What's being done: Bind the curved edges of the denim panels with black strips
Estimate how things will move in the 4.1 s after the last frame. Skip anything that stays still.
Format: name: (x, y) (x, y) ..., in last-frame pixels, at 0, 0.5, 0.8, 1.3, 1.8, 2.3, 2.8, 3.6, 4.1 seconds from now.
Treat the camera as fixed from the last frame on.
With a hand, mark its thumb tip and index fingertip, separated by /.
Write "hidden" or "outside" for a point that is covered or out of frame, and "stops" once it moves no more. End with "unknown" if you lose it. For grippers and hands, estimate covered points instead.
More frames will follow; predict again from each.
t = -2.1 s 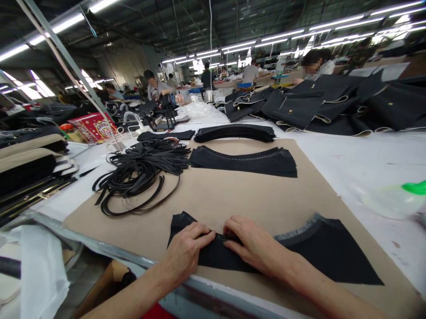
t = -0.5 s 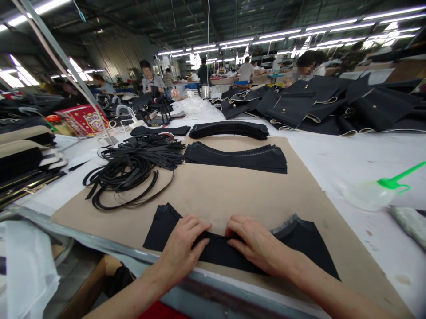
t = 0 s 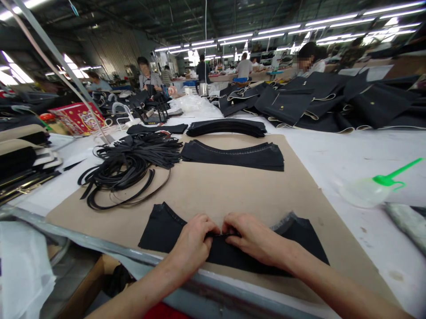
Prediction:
curved black denim panel: (230, 253) (230, 253) (224, 254) (228, 257) (217, 260) stops
left hand: (207, 238)/(221, 239) (206, 254)/(224, 238) (198, 248)/(216, 243) (220, 248)/(233, 245) (213, 259)/(222, 251) (221, 250)/(234, 250) (221, 269)/(237, 252) (239, 255)/(254, 257) (242, 271)/(253, 260)
right hand: (231, 239)/(228, 238) (235, 240)/(235, 245) (235, 242)/(237, 248) (235, 243)/(238, 249) (239, 248)/(240, 251) (240, 253)/(241, 252) (245, 254)/(246, 257) (258, 255)/(260, 258) (270, 256)/(271, 259)

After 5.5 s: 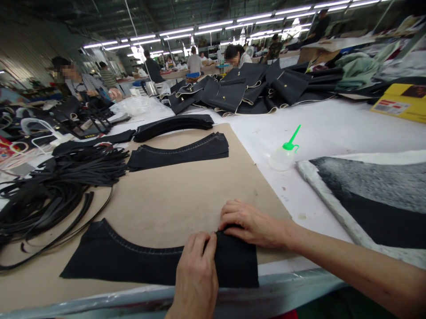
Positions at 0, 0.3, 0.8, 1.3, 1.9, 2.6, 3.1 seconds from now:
left hand: (206, 252)/(217, 236) (208, 259)/(217, 239) (214, 238)/(226, 226) (218, 247)/(229, 231) (218, 248)/(231, 228) (214, 249)/(230, 226) (215, 249)/(230, 226)
right hand: (225, 231)/(223, 236) (229, 230)/(221, 230) (231, 229)/(228, 231) (236, 226)/(231, 231) (248, 223)/(233, 228) (254, 234)/(229, 224) (257, 237)/(232, 224)

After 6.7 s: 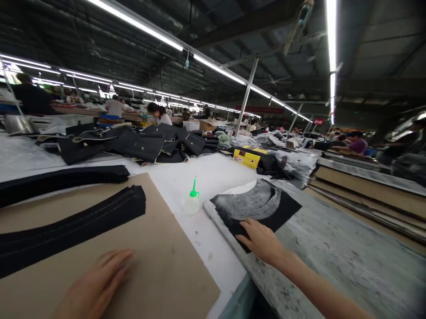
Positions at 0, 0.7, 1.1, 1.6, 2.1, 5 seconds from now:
curved black denim panel: (265, 228) (265, 228) (266, 230) (275, 217) hidden (143, 303)
right hand: (242, 232)/(242, 228) (237, 225)/(238, 223) (243, 220)/(240, 224) (274, 209)/(271, 210) unknown

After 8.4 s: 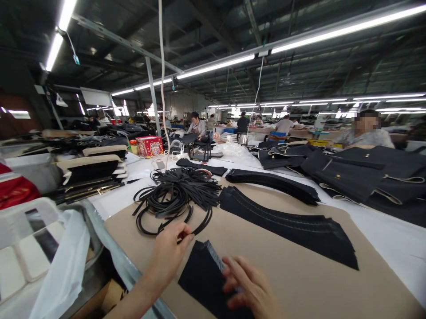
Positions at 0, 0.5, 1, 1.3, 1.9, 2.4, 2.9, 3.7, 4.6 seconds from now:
thin black binding strip: (200, 229) (264, 236) (256, 249) (266, 293) outside outside outside outside outside
left hand: (191, 233)/(191, 239) (163, 191)/(166, 189) (251, 247)/(261, 244) (247, 273)/(242, 292) (267, 318)/outside (258, 305)/(266, 315) (261, 305)/(260, 310) (252, 300)/(254, 312) (254, 304)/(254, 313)
right hand: (233, 258)/(224, 269) (267, 195)/(263, 201) (260, 259)/(261, 272) (291, 293)/outside outside outside outside outside outside

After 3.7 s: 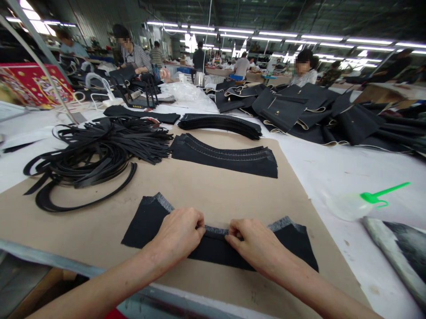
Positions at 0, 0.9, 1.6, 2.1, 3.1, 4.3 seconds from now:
left hand: (200, 227)/(202, 234) (202, 229)/(202, 235) (203, 227)/(211, 221) (204, 252)/(225, 239) (213, 254)/(240, 241) (244, 252)/(266, 236)
right hand: (233, 236)/(233, 243) (234, 234)/(234, 243) (233, 237)/(236, 228) (253, 232)/(262, 237) (263, 235)/(269, 234) (292, 230)/(284, 218)

